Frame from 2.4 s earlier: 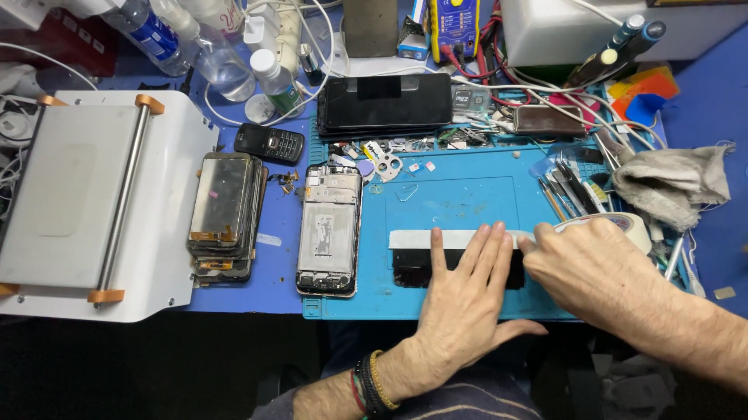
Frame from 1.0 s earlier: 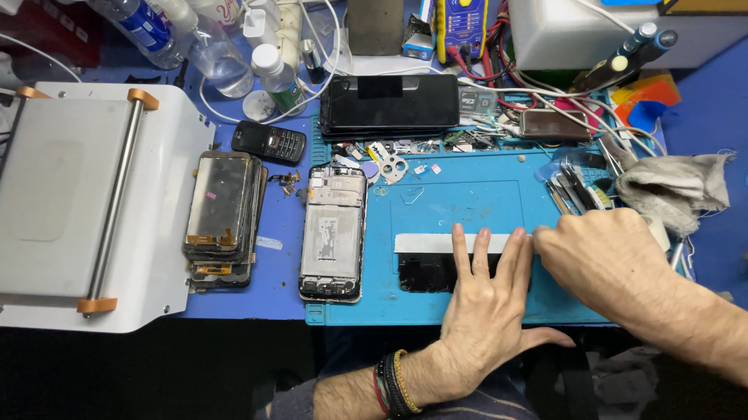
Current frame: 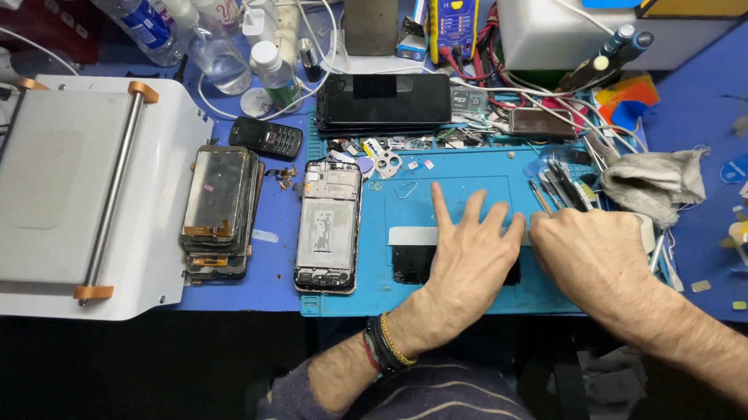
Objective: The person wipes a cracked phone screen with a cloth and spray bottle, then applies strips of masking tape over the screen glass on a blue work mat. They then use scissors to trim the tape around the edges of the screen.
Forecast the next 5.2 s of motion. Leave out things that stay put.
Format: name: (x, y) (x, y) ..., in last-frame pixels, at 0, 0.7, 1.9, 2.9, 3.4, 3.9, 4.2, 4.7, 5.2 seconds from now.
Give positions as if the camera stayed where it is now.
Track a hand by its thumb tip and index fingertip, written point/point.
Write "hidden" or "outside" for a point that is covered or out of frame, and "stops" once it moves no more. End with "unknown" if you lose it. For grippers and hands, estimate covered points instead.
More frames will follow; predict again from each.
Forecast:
roll of masking tape: (617, 237) (610, 238) (576, 291) (506, 283) (544, 287) (601, 281) (574, 268) (565, 265) (566, 263)
left hand: (510, 253)/(514, 212) (514, 233)/(521, 228) (508, 234)/(517, 231) (465, 292)/(459, 288) (395, 268)/(387, 274) (382, 262)/(377, 266) (383, 264)/(376, 272) stops
right hand: (545, 242)/(558, 245) (537, 239)/(551, 239) (537, 315)/(535, 296) (481, 334)/(473, 277) (525, 327)/(494, 282) (583, 318)/(552, 293) (547, 302)/(513, 274) (538, 296)/(505, 270) (536, 296)/(505, 270)

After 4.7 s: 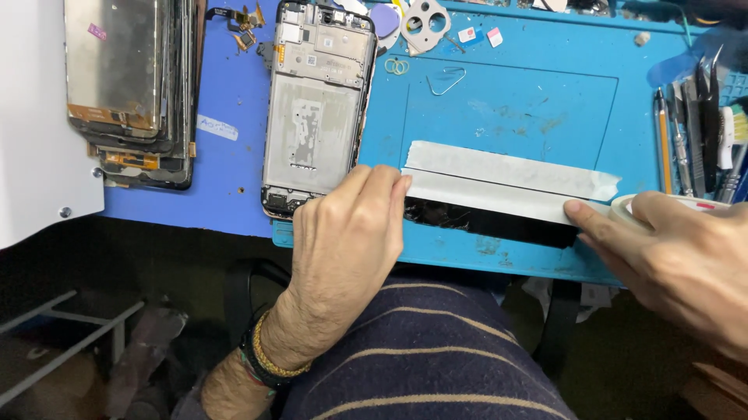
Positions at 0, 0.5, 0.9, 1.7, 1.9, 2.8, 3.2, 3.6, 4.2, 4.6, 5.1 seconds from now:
roll of masking tape: (671, 217) (673, 215) (673, 217) (692, 211) (692, 204) (709, 206) (715, 203) (720, 202) (716, 202) (742, 205) outside
left hand: (405, 183)/(389, 196) (406, 181)/(388, 195) (405, 182)/(388, 196) (418, 176)/(393, 189) (417, 172)/(385, 188) (467, 265)/(435, 156) (555, 304)/(560, 169) (559, 295)/(582, 175) (567, 301)/(580, 173) (565, 296)/(593, 174) (565, 302)/(599, 174)
right hand: (605, 246)/(569, 197) (601, 245)/(568, 196) (608, 246)/(577, 197) (627, 237)/(585, 181) (612, 222)/(586, 174) (613, 225)/(592, 175) (615, 222)/(602, 170) (615, 221)/(605, 170) (611, 221)/(601, 170) (619, 221)/(639, 192) (644, 210)/(671, 205)

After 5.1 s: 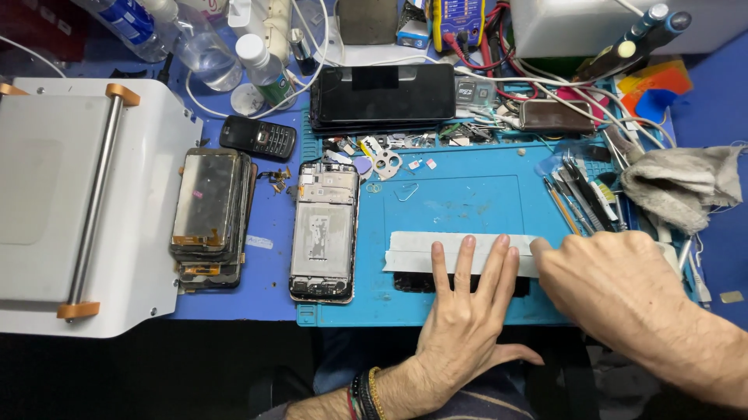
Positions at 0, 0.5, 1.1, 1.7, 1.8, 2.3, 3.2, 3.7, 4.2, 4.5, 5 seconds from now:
roll of masking tape: (625, 259) (625, 261) (622, 251) (617, 249) (609, 245) (611, 273) (606, 259) (621, 287) (588, 286) (576, 285) (548, 312)
left hand: (538, 366)/(509, 252) (539, 348)/(493, 248) (532, 365)/(518, 251) (513, 289)/(498, 242) (507, 267)/(512, 245) (518, 265)/(523, 256) (518, 263)/(522, 252) (531, 265)/(529, 254) (545, 291)/(535, 260) (533, 295)/(519, 276) (501, 298)/(485, 294)
right hand: (558, 274)/(572, 266) (554, 276)/(594, 283) (550, 270)/(573, 275) (543, 263)/(569, 270) (544, 258)/(564, 262) (564, 277)/(556, 264) (555, 289)/(535, 260) (571, 304)/(585, 286) (554, 319)/(568, 268) (526, 330)/(528, 265) (530, 338)/(525, 257)

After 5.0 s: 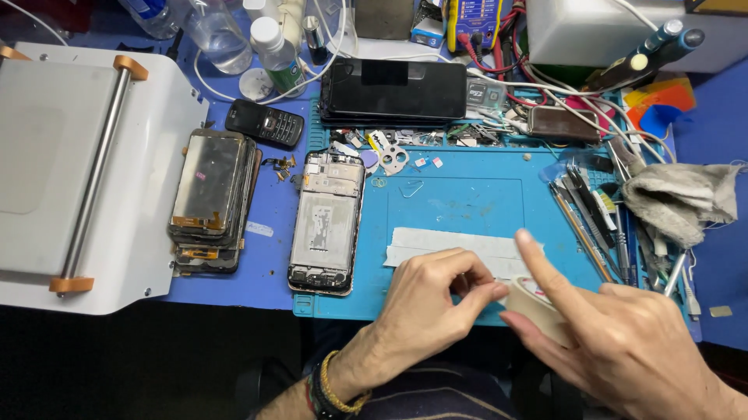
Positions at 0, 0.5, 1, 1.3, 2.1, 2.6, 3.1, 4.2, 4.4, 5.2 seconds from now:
roll of masking tape: (545, 308) (570, 313) (626, 325) (604, 305) (609, 310) (595, 304) (595, 304) (594, 304) (590, 301) (601, 295)
left hand: (503, 291)/(487, 288) (392, 281)/(376, 289) (393, 295)/(377, 303) (392, 285)/(377, 295) (394, 288)/(375, 297) (391, 286)/(374, 297) (389, 284)/(372, 296) (391, 284)/(374, 294) (393, 283)/(375, 292) (396, 284)/(371, 298)
right hand: (526, 333)/(526, 255) (558, 340)/(522, 305) (604, 358)/(563, 328) (567, 339)/(531, 300) (573, 346)/(540, 311) (562, 337)/(526, 300) (559, 337)/(525, 298) (572, 343)/(530, 299) (565, 337)/(526, 297) (544, 316)/(517, 282)

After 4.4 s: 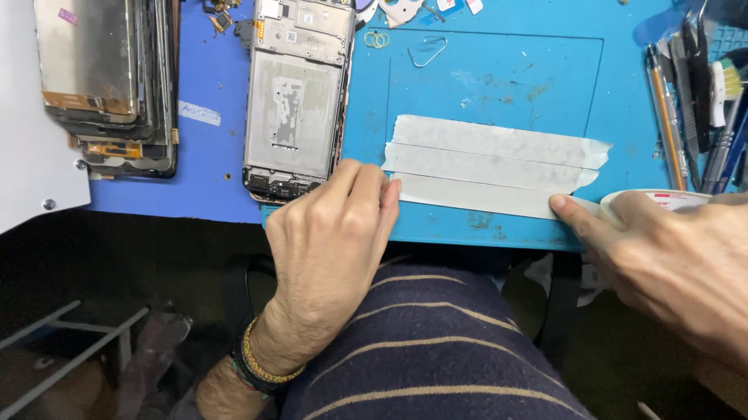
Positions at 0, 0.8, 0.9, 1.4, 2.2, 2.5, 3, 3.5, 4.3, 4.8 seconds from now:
roll of masking tape: (663, 213) (693, 212) (697, 210) (700, 212) (718, 202) (718, 199) (725, 196) (730, 197) outside (743, 207)
left hand: (397, 185)/(371, 197) (402, 188)/(364, 207) (400, 188)/(363, 206) (483, 290)/(485, 208) (514, 301)/(498, 177) (563, 316)/(573, 190) (514, 297)/(489, 171) (519, 295)/(508, 174) (567, 306)/(585, 181) (577, 301)/(584, 178)
right hand: (609, 252)/(569, 197) (596, 232)/(570, 183) (597, 229)/(571, 182) (599, 228)/(577, 182) (602, 230)/(588, 184) (599, 226)/(591, 186) (612, 227)/(602, 185) (612, 224)/(599, 182) (604, 235)/(624, 191) (623, 211)/(647, 201)

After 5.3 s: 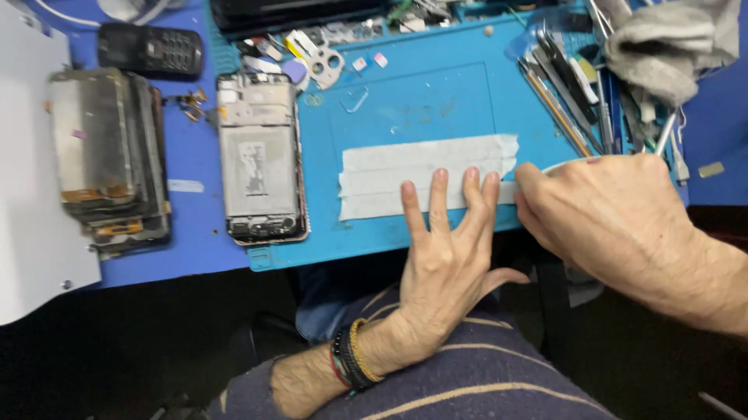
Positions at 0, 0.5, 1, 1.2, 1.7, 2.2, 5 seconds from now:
roll of masking tape: (608, 175) (601, 186) (614, 189) (625, 189) (637, 184) hidden hidden
cracked black phone screen: (422, 177) (422, 177) (422, 177) (422, 177) (422, 177) (422, 177) (447, 197)
left hand: (522, 284)/(489, 179) (527, 290)/(485, 192) (521, 295)/(510, 190) (511, 284)/(510, 189) (508, 214)/(497, 183) (519, 191)/(518, 183) (475, 230)/(477, 159)
right hand: (524, 202)/(557, 200) (529, 206)/(567, 209) (538, 208)/(569, 204) (539, 208)/(564, 206) (534, 200)/(568, 197) (534, 198)/(551, 186) unknown

